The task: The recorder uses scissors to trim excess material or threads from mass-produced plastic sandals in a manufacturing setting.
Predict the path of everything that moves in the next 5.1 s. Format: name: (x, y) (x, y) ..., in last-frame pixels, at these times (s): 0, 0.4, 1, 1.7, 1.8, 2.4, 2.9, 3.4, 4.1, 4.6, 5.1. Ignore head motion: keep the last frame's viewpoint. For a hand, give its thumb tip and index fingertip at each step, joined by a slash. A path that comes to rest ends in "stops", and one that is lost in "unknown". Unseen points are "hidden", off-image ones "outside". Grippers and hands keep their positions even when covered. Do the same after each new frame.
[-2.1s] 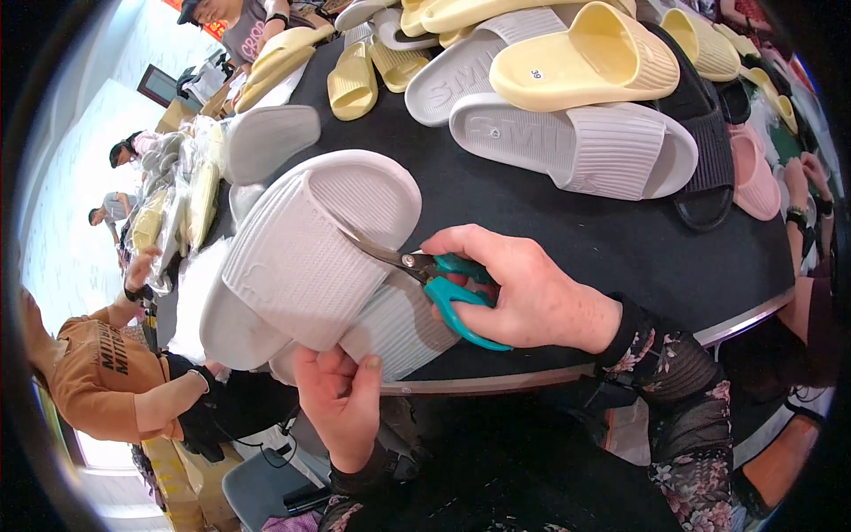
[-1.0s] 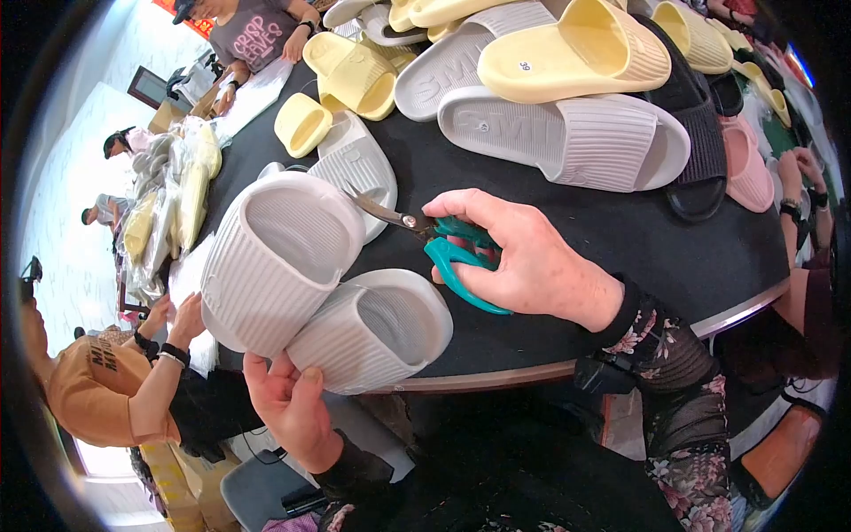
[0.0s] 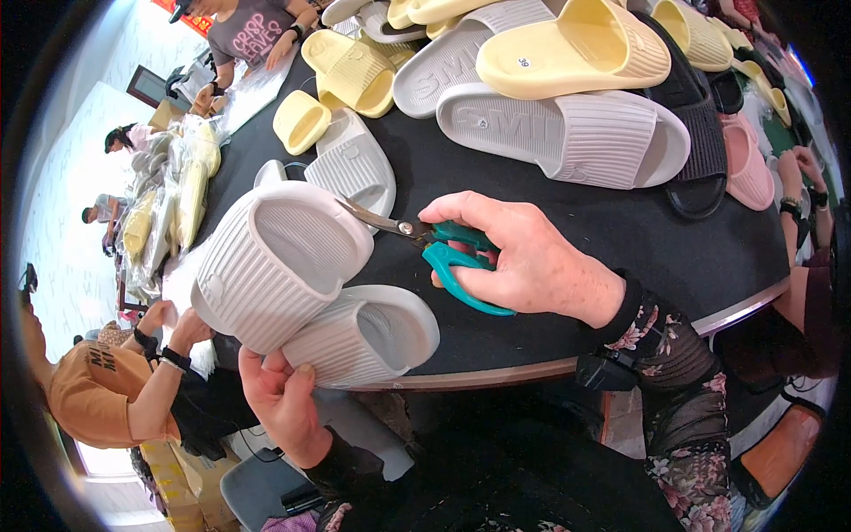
teal-handled scissors: (433, 242) (433, 242) (437, 238) (426, 271) (425, 271) (432, 274) (446, 258) (454, 241) (452, 245) (448, 238) (442, 229)
pair of light grey sandals: (306, 293) (303, 293) (305, 295) (262, 303) (266, 302) (252, 230) outside outside stops
pair of light grey sandals: (336, 162) (336, 162) (336, 162) (336, 162) (336, 162) (336, 162) (336, 162) (336, 162) (339, 190) (350, 198) (347, 263)
left hand: (304, 369)/(262, 322) (301, 367)/(259, 320) (306, 366)/(265, 321) (265, 361)/(218, 326) (269, 358)/(222, 324) (236, 307)/(199, 254) outside outside (317, 182)/(314, 187) (332, 187)/(334, 176) (305, 263)/(312, 253)
right hand: (449, 266)/(429, 217) (450, 266)/(431, 218) (450, 260)/(438, 217) (439, 293)/(426, 248) (437, 296)/(425, 250) (445, 288)/(434, 254) (448, 276)/(444, 243) (465, 261)/(456, 223) (460, 258)/(453, 225) (458, 257)/(449, 217) (448, 253)/(445, 212)

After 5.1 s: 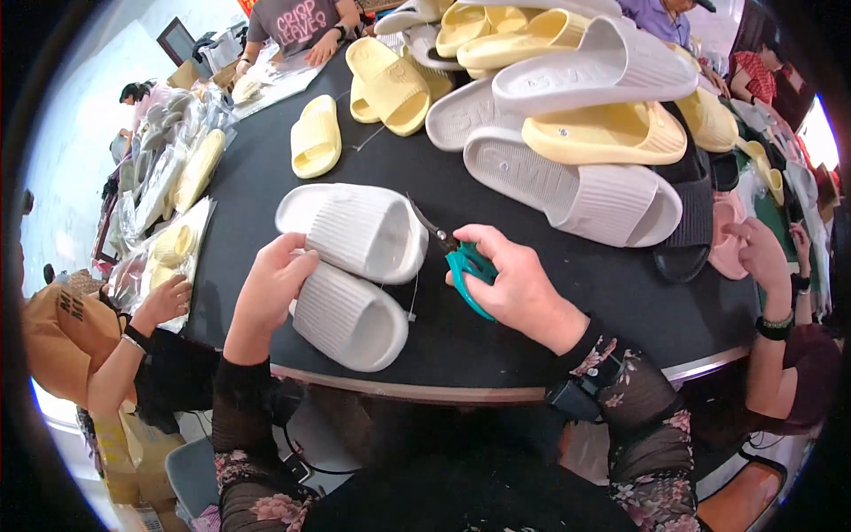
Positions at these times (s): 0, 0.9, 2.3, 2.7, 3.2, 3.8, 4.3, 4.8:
teal-handled scissors: (455, 251) (448, 277) (457, 277) (449, 274) (446, 272) (452, 267) stops
pair of light grey sandals: (348, 266) (341, 282) stops
left hand: (314, 256)/(320, 249) (286, 266)/(277, 253) (400, 273)/(394, 275) (358, 260)/(354, 258) (388, 286)/(385, 284) (396, 305)/(397, 301) (283, 290)/(286, 274) (294, 323)/(291, 304)
right hand: (457, 274)/(461, 237) (465, 293)/(455, 259) (469, 294)/(466, 259) (464, 290)/(459, 253) (462, 290)/(456, 249) (465, 291)/(459, 255) stops

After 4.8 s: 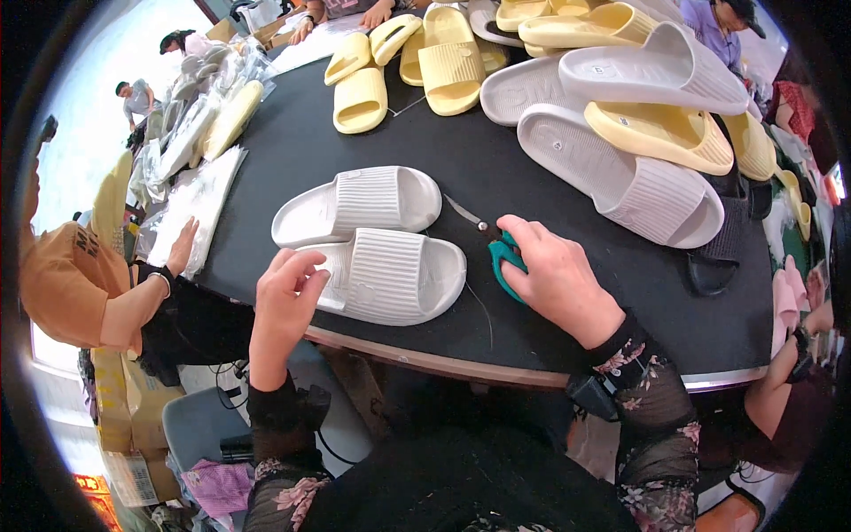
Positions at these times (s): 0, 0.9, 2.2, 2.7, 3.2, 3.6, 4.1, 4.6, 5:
teal-handled scissors: (495, 239) (497, 241) (516, 235) (510, 236) (505, 241) (503, 242) (506, 244) (503, 240) (497, 242)
pair of light grey sandals: (372, 242) (372, 242) (372, 242) (372, 242) (372, 242) (371, 242) (383, 249) (391, 264) (362, 243)
thin plastic thread: (484, 313) hidden (262, 329) hidden hidden hidden hidden hidden hidden
left hand: (320, 278)/(319, 258) (466, 296)/(459, 291) (242, 343)/(245, 343) (259, 347)/(249, 339) (307, 266)/(305, 241) (361, 242)/(360, 226) (392, 254)/(393, 224) (402, 277)/(396, 244) (356, 269)/(333, 229)
right hand: (506, 259)/(508, 224) (507, 262)/(507, 227) (522, 253)/(519, 218) (519, 255)/(516, 217) (513, 264)/(513, 226) (510, 264)/(510, 227) (511, 264)/(512, 227) (509, 261)/(510, 223) (503, 267)/(503, 225)

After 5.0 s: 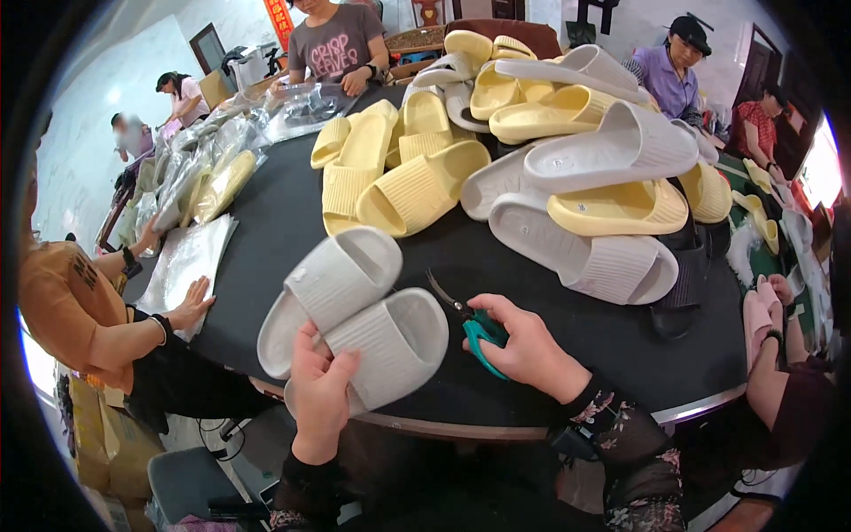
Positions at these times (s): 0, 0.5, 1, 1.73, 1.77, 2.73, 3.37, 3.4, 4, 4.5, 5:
teal-handled scissors: (471, 319) (453, 344) (452, 342) (460, 329) (462, 327) (466, 317) (451, 316) (451, 315) (467, 308) stops
pair of light grey sandals: (352, 323) (333, 316) (350, 316) (359, 321) (360, 320) (337, 324) (641, 71) (638, 83) (635, 98) stops
left hand: (350, 347)/(327, 311) (348, 347)/(312, 312) (375, 360)/(336, 319) (394, 385)/(362, 341) (395, 386)/(364, 341) (323, 370)/(313, 320) (634, 58)/(610, 26) (639, 66)/(614, 34) (547, 68)/(545, 38) (350, 178)/(353, 157) (374, 171)/(377, 161)
right hand: (477, 340)/(475, 305) (467, 360)/(455, 327) (459, 362)/(454, 327) (467, 353)/(461, 314) (467, 351)/(463, 312) (464, 326)/(464, 304) (451, 326)/(452, 306) (451, 326)/(452, 305) (471, 317)/(471, 296) stops

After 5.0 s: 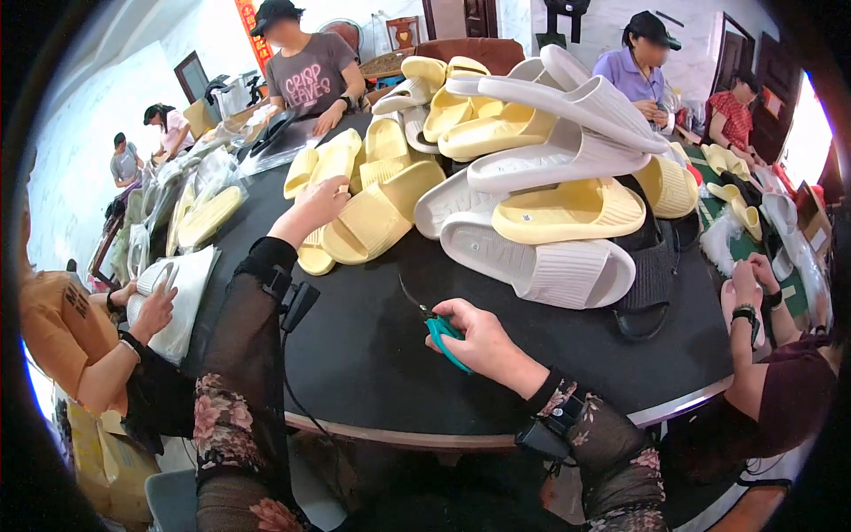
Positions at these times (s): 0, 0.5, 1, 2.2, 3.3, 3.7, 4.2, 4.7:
teal-handled scissors: (433, 322) (433, 323) (431, 323) (423, 334) (406, 383) (410, 376) (422, 363) (428, 360)
pair of yellow sandals: (354, 209) (360, 206) (355, 219) (367, 306) stops
left hand: (342, 197)/(346, 186) (349, 240)/(352, 194) (342, 261)/(343, 222) (334, 336)/(334, 333) (330, 342)/(329, 340) (353, 353)/(353, 354) (322, 399)/(324, 395) (267, 438)/(270, 442)
right hand: (436, 335)/(438, 315) (435, 336)/(437, 314) (435, 337)/(435, 317) (418, 353)/(415, 328) (412, 389)/(404, 397) (413, 382)/(410, 390) (426, 370)/(415, 369) (432, 368)/(418, 359)

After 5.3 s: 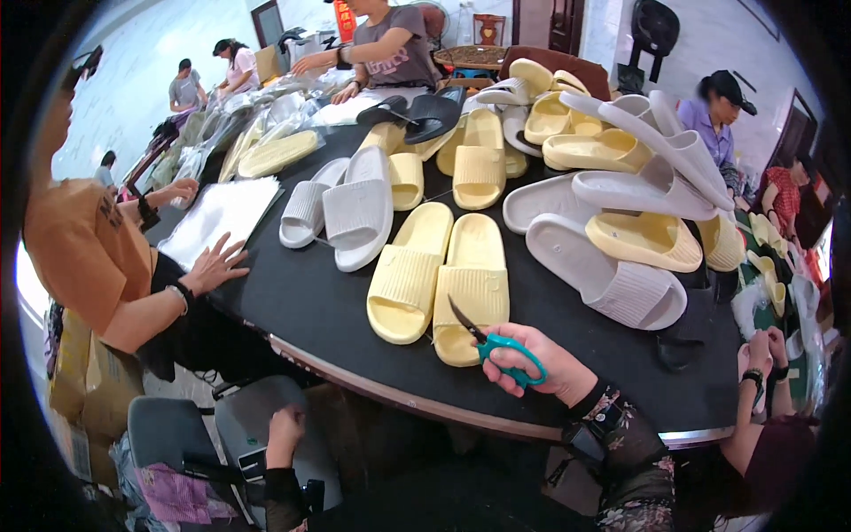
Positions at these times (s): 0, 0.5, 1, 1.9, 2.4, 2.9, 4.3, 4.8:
teal-handled scissors: (485, 342) (503, 322) (507, 320) (522, 307) (520, 313) (496, 324) (500, 318) (505, 312)
pair of yellow sandals: (440, 279) (440, 279) (441, 287) (445, 317) (385, 278) (383, 272) (419, 271) (425, 275)
left hand: (301, 416)/(300, 410) (336, 310)/(338, 300) (449, 294)/(447, 267) (453, 332)/(451, 319) (385, 302)/(388, 265) (378, 290)/(363, 250) (420, 324)/(407, 272) (433, 341)/(426, 291)
right hand: (492, 354)/(477, 346) (504, 332)/(492, 324) (506, 330)/(498, 327) (523, 321)/(510, 308) (519, 328)/(508, 308) (487, 349)/(493, 311) (496, 340)/(503, 304) (500, 336)/(510, 299)

